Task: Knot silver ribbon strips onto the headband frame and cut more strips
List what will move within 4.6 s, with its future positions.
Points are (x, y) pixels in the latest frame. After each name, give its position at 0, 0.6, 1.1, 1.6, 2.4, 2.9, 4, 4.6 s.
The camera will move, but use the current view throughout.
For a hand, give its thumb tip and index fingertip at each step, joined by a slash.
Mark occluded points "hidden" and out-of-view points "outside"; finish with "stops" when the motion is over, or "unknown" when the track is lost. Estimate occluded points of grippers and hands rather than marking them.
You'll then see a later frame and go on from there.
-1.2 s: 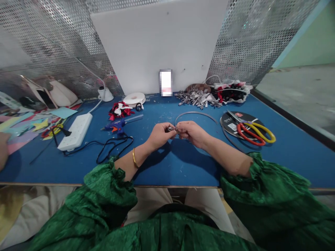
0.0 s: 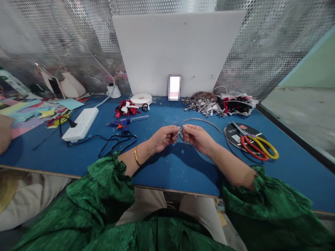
left hand: (181, 130)/(177, 133) (184, 134)/(177, 139) (185, 132)/(178, 138) (186, 132)/(178, 138) (177, 125)/(173, 130) (178, 125)/(177, 128) (181, 127)/(180, 131) (176, 128)/(181, 131)
right hand: (183, 127)/(186, 133) (179, 139)/(189, 136) (181, 136)/(186, 137) (180, 136)/(184, 138) (183, 128)/(190, 134) (185, 127)/(185, 131) (183, 125)/(185, 127) (183, 125)/(183, 127)

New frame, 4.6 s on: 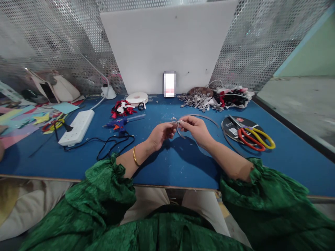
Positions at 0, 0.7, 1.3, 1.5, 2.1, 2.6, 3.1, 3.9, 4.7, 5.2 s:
left hand: (173, 126)/(178, 128) (178, 124)/(176, 127) (174, 122)/(174, 123) (175, 126)/(174, 125) (179, 128)/(178, 130) (178, 126)/(179, 128) (177, 123)/(171, 134) (178, 123)/(178, 127) (182, 128)/(178, 135) (177, 125)/(174, 127)
right hand: (179, 122)/(179, 124) (181, 120)/(180, 123) (179, 124)/(183, 128) (180, 124)/(183, 127) (180, 123)/(184, 127) (181, 122)/(184, 126) (177, 126)/(179, 131) (182, 121)/(183, 125) (180, 126)/(188, 131) (181, 123)/(188, 129)

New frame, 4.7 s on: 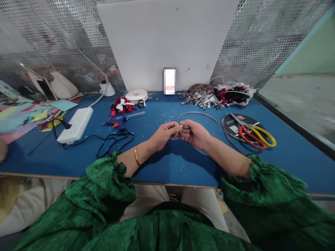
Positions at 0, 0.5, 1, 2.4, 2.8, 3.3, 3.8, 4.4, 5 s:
left hand: (182, 125)/(178, 132) (177, 123)/(174, 124) (177, 121)/(175, 128) (181, 124)/(177, 128) (180, 124)/(178, 131) (178, 127)/(178, 131) (176, 120)/(171, 129) (174, 121)/(173, 126) (173, 120)/(173, 125)
right hand: (180, 124)/(189, 128) (181, 121)/(188, 126) (180, 120)/(188, 127) (180, 120)/(188, 128) (179, 120)/(187, 130) (177, 123)/(184, 131) (180, 118)/(188, 128) (182, 117)/(182, 122) (180, 119)/(185, 126)

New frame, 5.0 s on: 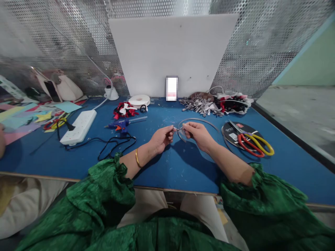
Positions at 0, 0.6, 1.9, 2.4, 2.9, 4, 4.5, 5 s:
silver ribbon strip: (196, 119) (196, 119) (187, 119) (196, 117) (200, 118) (204, 127) (200, 126) (192, 120)
red and yellow scissors: (251, 142) (251, 142) (251, 142) (251, 142) (249, 139) (287, 163) stops
left hand: (174, 125)/(175, 131) (179, 127)/(178, 129) (171, 124)/(173, 129) (178, 132)/(177, 134) (181, 140)/(183, 137) (180, 137)/(176, 141) (182, 130)/(177, 128) (175, 130)/(173, 132)
right hand: (181, 125)/(186, 132) (183, 126)/(187, 131) (193, 120)/(193, 122) (209, 127)/(209, 125) (254, 150)/(257, 151) (247, 165)/(251, 168) (225, 142)/(226, 147) (173, 132)/(173, 135)

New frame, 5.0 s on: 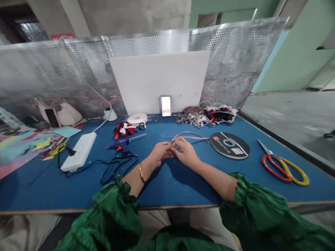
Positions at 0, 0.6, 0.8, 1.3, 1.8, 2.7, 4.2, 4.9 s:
silver ribbon strip: (188, 135) (186, 133) (186, 133) (186, 134) (178, 139) (185, 135) (176, 141) (172, 140)
left hand: (175, 145)/(173, 147) (176, 145)/(175, 146) (177, 146)/(176, 148) (176, 145)/(176, 147) (175, 143)/(175, 145) (176, 144)/(177, 145) (175, 140)/(175, 141) (162, 134)/(162, 136)
right hand: (173, 147)/(173, 150) (176, 146)/(177, 148) (176, 147)/(178, 149) (173, 148)/(179, 150) (178, 141)/(179, 142) (179, 146)/(180, 148) (177, 142)/(176, 141) (179, 144)/(182, 149)

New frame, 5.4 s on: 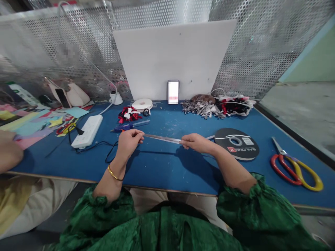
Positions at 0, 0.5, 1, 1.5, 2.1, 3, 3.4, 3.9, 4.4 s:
silver ribbon strip: (163, 139) (160, 152) (157, 161) (184, 156) (184, 152) (182, 155) (191, 156) (194, 148) (193, 148)
red and yellow scissors: (291, 166) (291, 166) (291, 166) (291, 166) (291, 166) (291, 166) (291, 166) (283, 157) (288, 161)
left hand: (145, 134)/(144, 135) (129, 148)/(129, 150) (124, 150)/(124, 144) (187, 150)/(185, 159) (175, 149)/(170, 156) (174, 149)/(174, 154) (190, 156)/(190, 160) (189, 153)/(188, 154) (188, 151)/(187, 153)
right hand: (180, 142)/(187, 149) (191, 152)/(198, 161) (186, 155)/(192, 161) (187, 155)/(187, 158) (196, 155)/(197, 156) (194, 154)/(192, 157) (193, 154)/(191, 155) (272, 161)/(285, 161) (287, 171)/(295, 165)

